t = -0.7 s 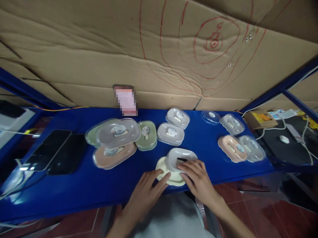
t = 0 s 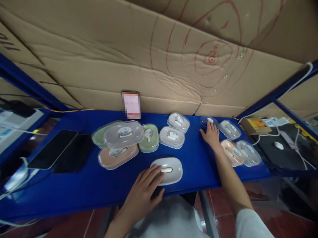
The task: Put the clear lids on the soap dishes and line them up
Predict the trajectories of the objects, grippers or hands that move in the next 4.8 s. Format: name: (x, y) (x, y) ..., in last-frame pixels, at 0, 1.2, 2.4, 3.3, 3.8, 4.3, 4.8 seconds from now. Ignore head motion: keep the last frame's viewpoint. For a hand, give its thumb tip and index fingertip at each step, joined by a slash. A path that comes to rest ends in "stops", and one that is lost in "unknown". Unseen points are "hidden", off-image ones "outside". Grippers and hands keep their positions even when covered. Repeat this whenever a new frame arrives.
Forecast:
gray slotted soap dish tray: (167, 171) (171, 174) (201, 140) (199, 123) (199, 123) (199, 123) (194, 123)
clear lid with sticker: (209, 122) (171, 170) (201, 138) (200, 121) (200, 121) (202, 117) (216, 114)
clear lid with sticker: (172, 136) (172, 136) (172, 136) (177, 139) (182, 131) stops
gray slotted soap dish tray: (172, 138) (172, 138) (172, 138) (175, 144) (174, 148) stops
clear lid with sticker: (178, 121) (178, 121) (178, 121) (178, 121) (180, 118) (172, 114) (168, 112)
clear lid with sticker: (233, 151) (233, 151) (233, 151) (216, 141) (219, 130) stops
pink slotted soap dish tray: (232, 153) (232, 153) (232, 153) (214, 144) stops
left hand: (160, 186)/(167, 174) (166, 183)/(167, 161) (164, 180)/(168, 163) (176, 143)/(179, 136) (173, 125)/(182, 116) (176, 122)/(178, 115) (179, 126)/(180, 126)
right hand: (202, 128)/(206, 121) (171, 184)/(167, 171) (197, 150)/(197, 139) (214, 144)/(213, 136) (210, 133)/(210, 124) (204, 118)/(200, 116) (194, 126)/(190, 125)

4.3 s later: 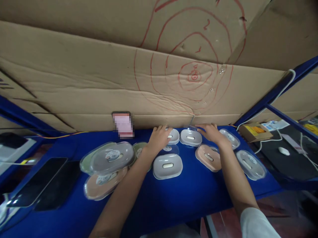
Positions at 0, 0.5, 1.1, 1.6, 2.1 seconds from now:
clear lid with sticker: (194, 132) (204, 130) stops
clear lid with sticker: (161, 132) (154, 133) stops
pink slotted soap dish tray: (209, 157) (209, 157) (209, 158) (205, 152) (210, 149)
left hand: (169, 138)/(171, 130) (173, 142)/(175, 141) (169, 148)/(172, 139) (174, 139)/(174, 134) (170, 182)/(177, 172)
right hand: (198, 131)/(194, 128) (189, 140)/(185, 139) (209, 170)/(205, 159) (207, 159)/(202, 154) (194, 181)/(185, 175)

